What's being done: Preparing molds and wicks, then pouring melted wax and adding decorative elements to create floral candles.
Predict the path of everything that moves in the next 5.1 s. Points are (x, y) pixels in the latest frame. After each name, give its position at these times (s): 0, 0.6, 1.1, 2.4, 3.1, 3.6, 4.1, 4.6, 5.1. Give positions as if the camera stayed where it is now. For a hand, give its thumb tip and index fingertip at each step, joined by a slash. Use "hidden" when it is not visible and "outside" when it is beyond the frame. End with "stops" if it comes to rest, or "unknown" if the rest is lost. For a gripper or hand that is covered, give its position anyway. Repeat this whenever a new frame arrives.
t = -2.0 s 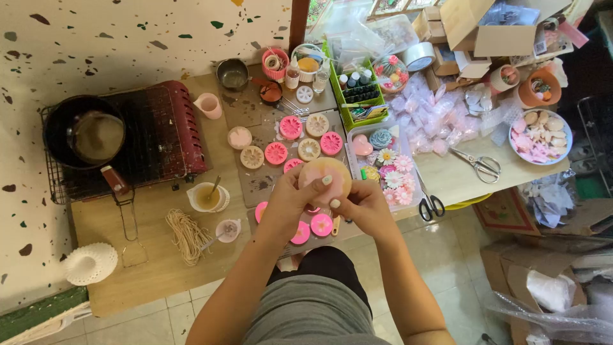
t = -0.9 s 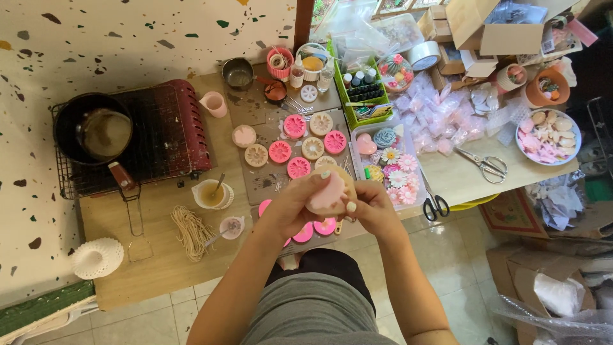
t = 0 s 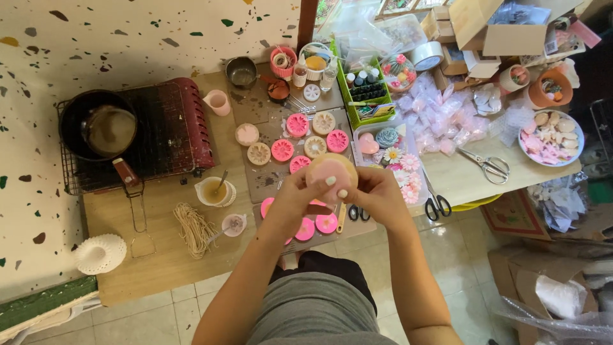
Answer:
beige silicone flower mold: (331, 176) (331, 176) (329, 191) (333, 178) (324, 174) (328, 181) (330, 195) (331, 230) (342, 237)
pink wax flower: (330, 180) (332, 178) (327, 189) (333, 183) (333, 183) (343, 190) (381, 175) (353, 191) (361, 198)
left hand: (330, 179)/(332, 174) (321, 166)/(329, 172) (315, 166)/(331, 180) (305, 172)/(316, 173) (313, 180)/(320, 178) (318, 186)/(327, 184) (317, 182)/(324, 178) (344, 193)/(345, 183) (354, 200)/(358, 196)
right hand: (342, 191)/(341, 182) (347, 197)/(340, 187) (341, 212)/(337, 199) (362, 167)/(344, 162) (327, 201)/(347, 167) (329, 205)/(358, 166) (412, 182)/(379, 158) (382, 190)/(355, 180) (382, 209)/(371, 202)

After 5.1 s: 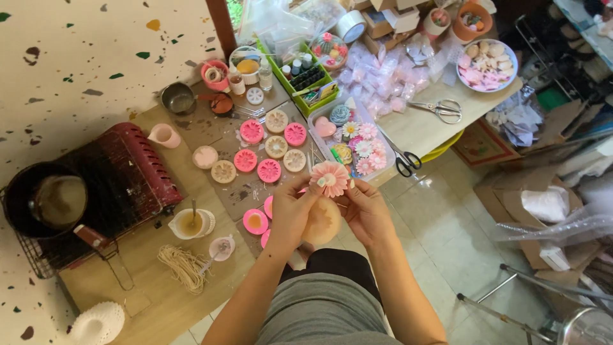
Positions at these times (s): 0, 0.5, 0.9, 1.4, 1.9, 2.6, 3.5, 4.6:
beige silicone flower mold: (322, 221) (319, 226) (269, 244) (211, 276) (204, 292) stops
pink wax flower: (329, 179) (332, 185) (304, 208) (247, 242) (216, 246) (217, 247) (203, 249) (200, 248)
left hand: (320, 183)/(325, 178) (324, 189)/(326, 184) (293, 211)/(298, 207) (232, 245)/(237, 243) (199, 255)/(205, 248) (201, 252)/(207, 246) (184, 259)/(193, 251) (181, 262)/(189, 254)
right hand: (353, 183)/(342, 180) (351, 188)/(340, 183) (317, 189)/(311, 195) (253, 225)/(249, 229) (230, 245)/(228, 237) (232, 229)/(226, 232) (222, 232)/(217, 236) (240, 234)/(240, 231)

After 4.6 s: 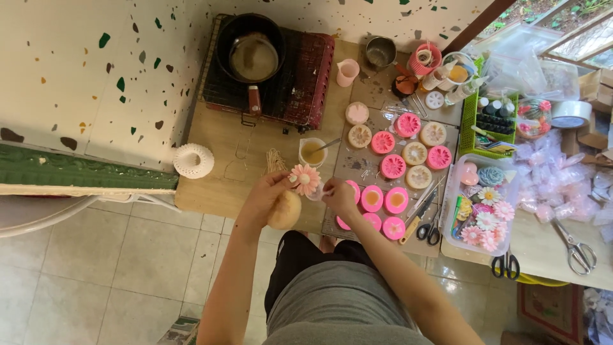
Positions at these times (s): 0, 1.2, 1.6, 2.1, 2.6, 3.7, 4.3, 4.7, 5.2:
beige silicone flower mold: (284, 209) (419, 250) (366, 235) (337, 214) (290, 199) (315, 185) (387, 167) (382, 163) (420, 167)
pink wax flower: (305, 179) (462, 252) (487, 257) (482, 225) stops
left hand: (292, 177)/(298, 176) (450, 234)/(446, 240) (376, 211)/(377, 220) (335, 214)/(335, 205) (282, 200)/(281, 198) (306, 188)/(305, 184) (378, 171)/(376, 166) (377, 169)/(378, 160) (408, 166)/(406, 160)
right hand: (324, 193)/(325, 190) (451, 263)/(485, 241) (474, 257)/(503, 259) (471, 229)/(491, 218) (432, 211)/(433, 209) (370, 175)/(373, 173) (401, 180)/(423, 166) (423, 183)/(445, 178) (433, 177)/(456, 175)

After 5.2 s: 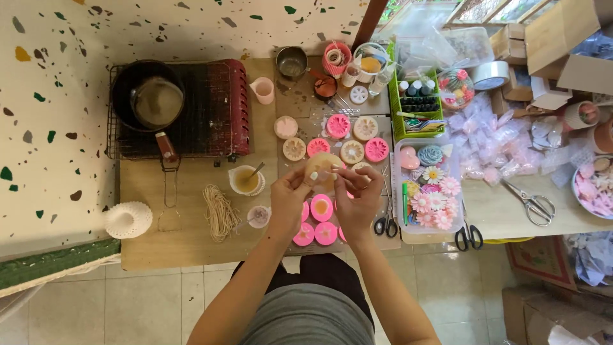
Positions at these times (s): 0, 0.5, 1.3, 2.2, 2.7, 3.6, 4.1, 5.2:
beige silicone flower mold: (324, 172) (323, 176) (327, 181) (319, 186) (314, 117) (307, 115) (311, 118) (311, 118)
beige silicone flower mold: (286, 127) (286, 127) (286, 127) (286, 127) (286, 127) (286, 127) (279, 125) (323, 200)
pink wax flower: (286, 127) (286, 127) (286, 127) (286, 127) (286, 127) (286, 127) (278, 125) (322, 202)
left hand: (312, 174)/(313, 166) (319, 181)/(316, 174) (321, 184)/(323, 176) (309, 183)/(312, 182) (288, 119)/(301, 120) (289, 264)/(294, 257) (299, 245)/(306, 239) (326, 207)/(329, 192)
right hand: (336, 179)/(355, 171) (330, 184)/(347, 179) (331, 183)/(342, 178) (330, 185)/(332, 168) (325, 118)/(328, 115) (311, 115)/(309, 104) (274, 134)/(286, 114) (347, 194)/(331, 192)

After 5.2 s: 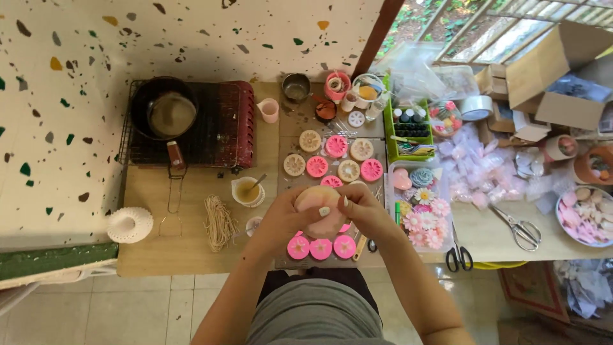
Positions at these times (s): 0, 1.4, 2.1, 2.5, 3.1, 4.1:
beige silicone flower mold: (320, 209) (327, 209) (331, 211) (329, 209) (330, 211) (337, 209)
pink wax flower: (319, 211) (324, 209) (326, 210) (327, 211) (329, 213) (334, 208)
left hand: (323, 212)/(326, 200) (323, 203)/(334, 203) (321, 202)/(337, 204) (326, 198)/(333, 198) (332, 203)/(335, 202) (330, 198)/(341, 201)
right hand: (342, 203)/(327, 202) (346, 229)/(337, 222) (349, 226)/(340, 222) (340, 225)/(337, 219) (343, 225)/(339, 222) (348, 232)/(342, 220)

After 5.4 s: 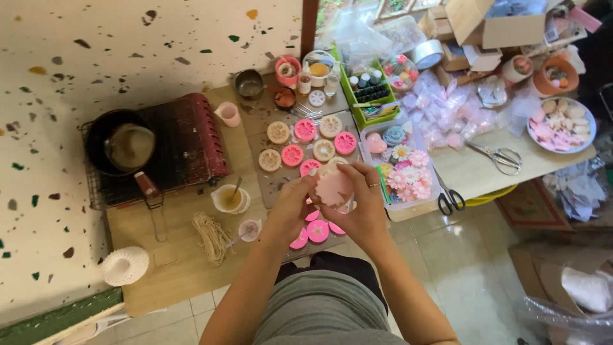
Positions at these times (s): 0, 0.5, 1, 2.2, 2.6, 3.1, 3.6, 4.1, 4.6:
beige silicone flower mold: (331, 178) (395, 216) (403, 144) (363, 185) (302, 243) (285, 244) (263, 189) (267, 179) (270, 179)
pink wax flower: (332, 187) (392, 226) (410, 200) (411, 192) stops
left hand: (312, 177)/(316, 187) (386, 204)/(395, 212) (401, 152)/(398, 143) (349, 189)/(354, 190) (292, 250)/(297, 245) (273, 254)/(280, 246) (250, 202)/(258, 193) (259, 192)/(268, 182) (266, 191)/(269, 180)
right hand: (324, 205)/(342, 167) (396, 225)/(420, 204) (439, 190)/(430, 187) (382, 161)/(381, 154) (297, 181)/(294, 179) (293, 187)/(289, 184) (294, 183)/(289, 179) (282, 184)/(287, 156) (281, 184)/(288, 157)

